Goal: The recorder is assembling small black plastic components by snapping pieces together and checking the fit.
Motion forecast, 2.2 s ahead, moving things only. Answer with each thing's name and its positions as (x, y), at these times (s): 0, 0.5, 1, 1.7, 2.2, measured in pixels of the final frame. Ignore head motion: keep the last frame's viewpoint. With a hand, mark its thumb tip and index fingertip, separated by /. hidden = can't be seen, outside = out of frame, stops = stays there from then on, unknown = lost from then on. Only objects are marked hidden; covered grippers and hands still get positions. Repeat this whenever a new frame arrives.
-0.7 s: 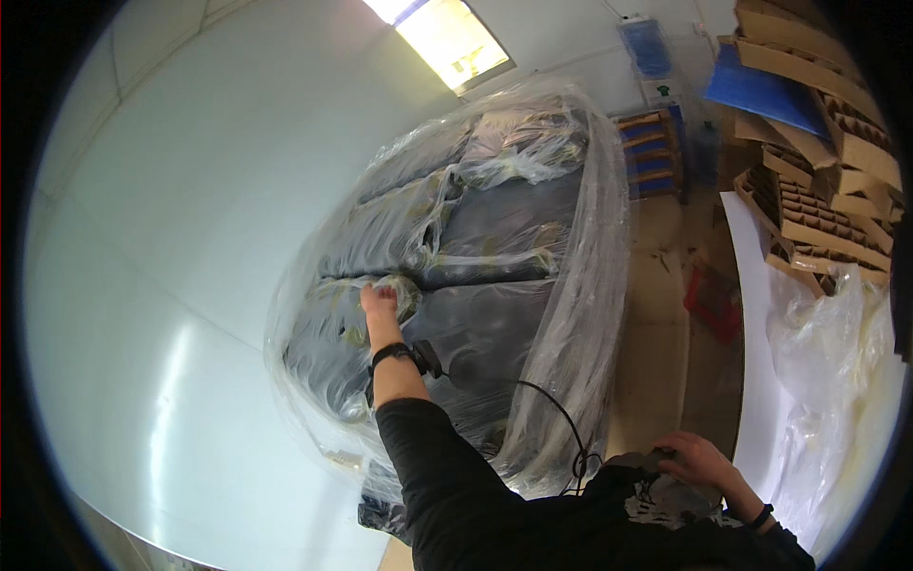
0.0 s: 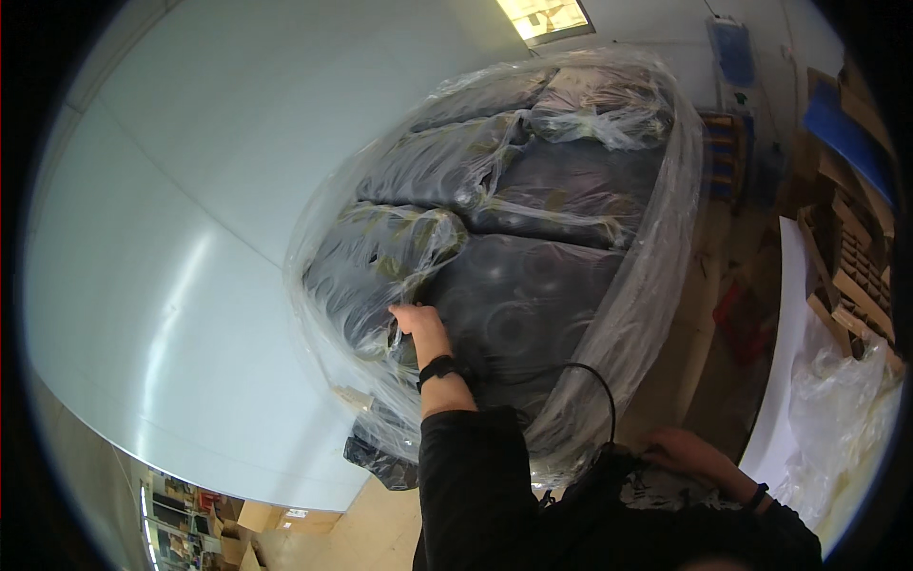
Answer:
clear plastic cover with yellow tape: (382, 267) (371, 265) (396, 251) (488, 290) (506, 294)
left hand: (379, 310)/(395, 311) (373, 302)/(385, 299) (414, 260)/(429, 254) (585, 542)/(682, 424) unknown
right hand: (643, 461)/(638, 444) (652, 459)/(646, 443) (684, 402)/(673, 389) (624, 312)/(612, 314) (593, 237)/(579, 251)

